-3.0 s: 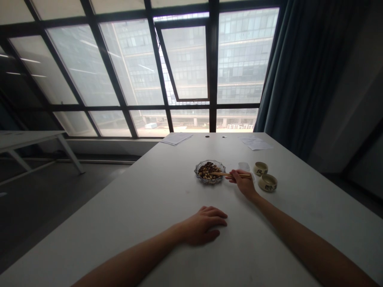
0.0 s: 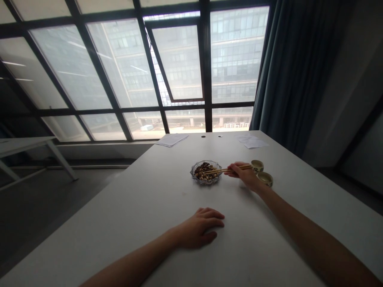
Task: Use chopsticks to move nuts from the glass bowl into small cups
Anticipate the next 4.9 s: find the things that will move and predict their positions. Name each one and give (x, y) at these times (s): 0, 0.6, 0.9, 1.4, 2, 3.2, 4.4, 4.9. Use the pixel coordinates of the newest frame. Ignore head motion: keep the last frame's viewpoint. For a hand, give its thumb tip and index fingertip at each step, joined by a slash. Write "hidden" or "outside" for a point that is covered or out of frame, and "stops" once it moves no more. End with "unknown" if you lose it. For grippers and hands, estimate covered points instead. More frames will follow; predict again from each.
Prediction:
pair of wooden chopsticks: (227, 170) (225, 174) (226, 174) (231, 168) (265, 154) (232, 168) (233, 167) (228, 172)
light brown nut: hidden hidden hidden (210, 170) (236, 161) hidden hidden hidden
right hand: (229, 164)/(230, 167) (224, 168)/(224, 172) (225, 167)/(225, 172) (231, 160)/(231, 166) (269, 148)/(266, 150) (228, 163)/(230, 167) (229, 162)/(231, 168) (228, 166)/(227, 177)

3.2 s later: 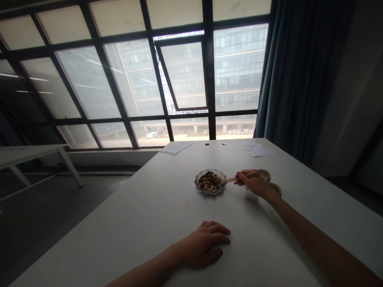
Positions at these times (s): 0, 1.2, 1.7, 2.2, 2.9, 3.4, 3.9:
pair of wooden chopsticks: (238, 178) (239, 178) (234, 182) (258, 164) (265, 163) (235, 180) (232, 182)
right hand: (234, 173)/(236, 177) (235, 171)/(237, 178) (234, 176)/(233, 187) (261, 154)/(256, 163) (262, 153)/(263, 160) (233, 176)/(233, 182) (232, 178)/(230, 184)

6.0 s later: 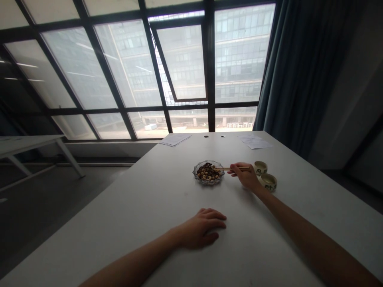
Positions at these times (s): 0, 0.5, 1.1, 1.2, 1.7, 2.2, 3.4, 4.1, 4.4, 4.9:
pair of wooden chopsticks: (231, 169) (232, 169) (263, 151) (269, 149) (244, 161) (230, 171) (268, 156) (249, 157) (231, 171) (230, 171)
right hand: (230, 164)/(230, 169) (231, 162)/(231, 168) (266, 144)/(264, 148) (272, 143)/(271, 145) (243, 153)/(244, 159) (229, 167)/(229, 171) (267, 148)/(266, 151) (247, 149)/(246, 156) (228, 167)/(228, 172) (228, 167)/(227, 173)

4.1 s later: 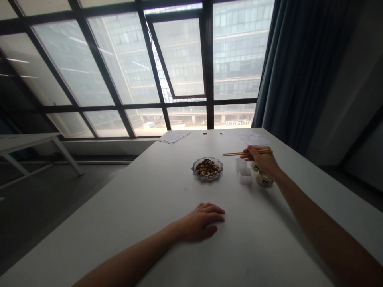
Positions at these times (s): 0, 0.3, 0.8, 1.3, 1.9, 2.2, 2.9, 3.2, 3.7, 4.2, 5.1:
pair of wooden chopsticks: (247, 153) (229, 167) (228, 167) (242, 156) (265, 151) (263, 151) (261, 161) (262, 161) (257, 160) (256, 161) (228, 166)
small dark nut: hidden hidden hidden (219, 156) (240, 157) hidden hidden hidden hidden hidden hidden
right hand: (245, 145)/(244, 152) (226, 163)/(226, 168) (227, 163)/(225, 169) (243, 148)/(241, 154) (265, 144)/(262, 148) (262, 145)/(260, 149) (252, 156)/(256, 160) (254, 155)/(257, 160) (252, 152)/(254, 158) (248, 154)/(252, 160) (227, 165)/(226, 169)

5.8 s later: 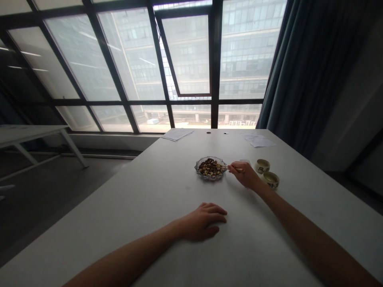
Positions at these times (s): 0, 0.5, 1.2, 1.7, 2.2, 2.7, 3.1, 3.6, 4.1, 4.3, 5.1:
pair of wooden chopsticks: (231, 168) (229, 170) (270, 156) (271, 158) (268, 163) (268, 162) (247, 156) (232, 167) (232, 169) (233, 168) (263, 154)

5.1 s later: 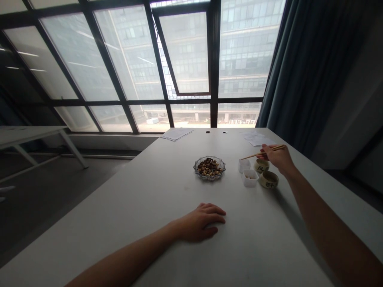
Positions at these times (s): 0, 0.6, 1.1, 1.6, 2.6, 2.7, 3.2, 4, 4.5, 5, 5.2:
pair of wooden chopsticks: (263, 153) (232, 167) (230, 169) (231, 169) (231, 168) (232, 167) (260, 152) (248, 154) (230, 165) stops
right hand: (259, 144)/(261, 149) (228, 164)/(228, 168) (227, 165)/(226, 169) (227, 165)/(226, 170) (229, 162)/(228, 168) (231, 160)/(229, 166) (257, 141)/(256, 149) (246, 147)/(246, 153) (227, 162)/(226, 166) stops

